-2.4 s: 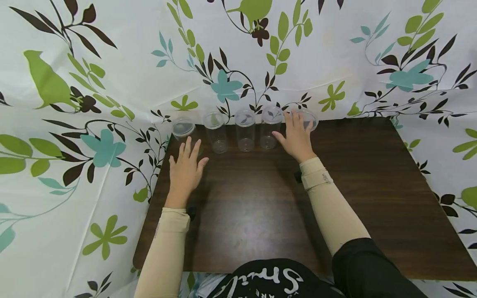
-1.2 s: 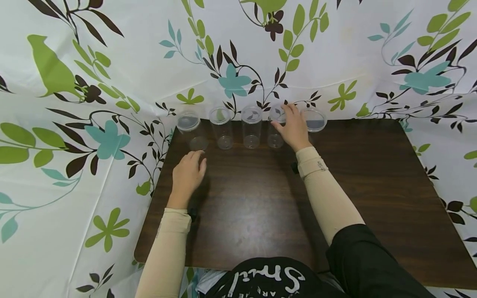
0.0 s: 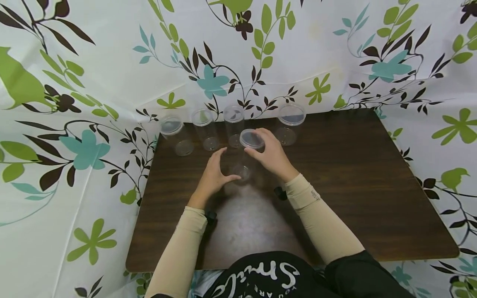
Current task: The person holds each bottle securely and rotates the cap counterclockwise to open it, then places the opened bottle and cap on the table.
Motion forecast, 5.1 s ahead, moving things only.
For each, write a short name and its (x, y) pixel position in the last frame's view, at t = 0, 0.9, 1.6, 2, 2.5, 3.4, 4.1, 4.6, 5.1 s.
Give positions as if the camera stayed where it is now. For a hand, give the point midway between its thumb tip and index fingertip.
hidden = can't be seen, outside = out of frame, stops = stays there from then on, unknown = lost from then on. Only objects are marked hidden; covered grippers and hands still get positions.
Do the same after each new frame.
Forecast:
narrow clear plastic jar: (247, 159) (241, 171) (242, 171) (241, 172) (242, 173) (240, 170) (242, 166) stops
small clear plastic lid: (252, 139) (248, 149) (250, 149) (250, 149) (249, 149) (245, 146) stops
left hand: (231, 163) (239, 168) (241, 170) (243, 171) (243, 173) (240, 168) (241, 164) stops
right hand: (247, 140) (246, 149) (243, 148) (243, 148) (242, 149) (249, 144) (245, 142) (242, 143) (250, 143)

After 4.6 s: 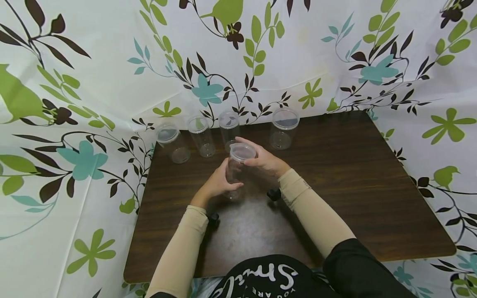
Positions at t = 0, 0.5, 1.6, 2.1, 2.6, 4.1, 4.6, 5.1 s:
narrow clear plastic jar: (238, 173) (237, 171) (235, 171) (234, 172) (231, 170) (233, 174) (228, 169) (230, 169)
small clear plastic lid: (243, 151) (242, 149) (239, 149) (240, 151) (236, 149) (236, 154) (229, 148) (232, 149)
left hand: (239, 173) (237, 169) (234, 169) (234, 171) (231, 169) (233, 174) (226, 166) (228, 165)

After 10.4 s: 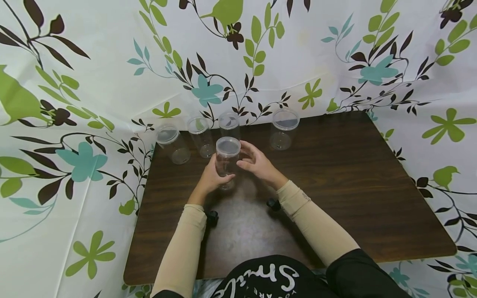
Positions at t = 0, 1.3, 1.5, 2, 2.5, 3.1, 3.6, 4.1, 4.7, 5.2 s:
small clear plastic lid: (228, 147) (235, 150) (231, 149) (229, 147) (236, 152) (235, 150) (229, 148) (231, 149) (237, 153) (235, 152)
left hand: (226, 165) (230, 169) (228, 167) (226, 166) (231, 170) (231, 169) (227, 167) (228, 167) (233, 172) (231, 171)

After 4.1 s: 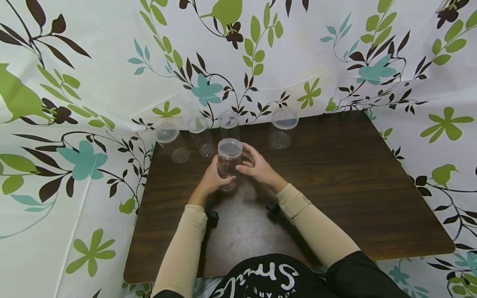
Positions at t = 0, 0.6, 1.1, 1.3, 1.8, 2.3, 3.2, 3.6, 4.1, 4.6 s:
left hand: (227, 166) (233, 171) (231, 170) (227, 168) (224, 166) (233, 172) (226, 168) (225, 168) (232, 172) (234, 174)

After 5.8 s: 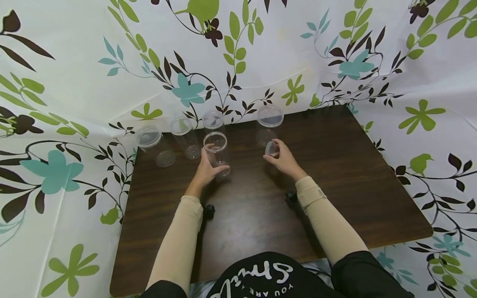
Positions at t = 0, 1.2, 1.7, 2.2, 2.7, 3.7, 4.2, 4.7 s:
wide clear plastic jar with lid: (268, 127) (268, 127) (268, 127) (267, 125) (269, 124) (256, 157) (240, 179) (237, 176)
left hand: (217, 156) (217, 154) (216, 156) (215, 156) (216, 158) (221, 182) (231, 174) (232, 170)
right hand: (267, 147) (269, 155) (272, 148) (270, 126) (271, 126) (260, 158) (245, 180) (241, 177)

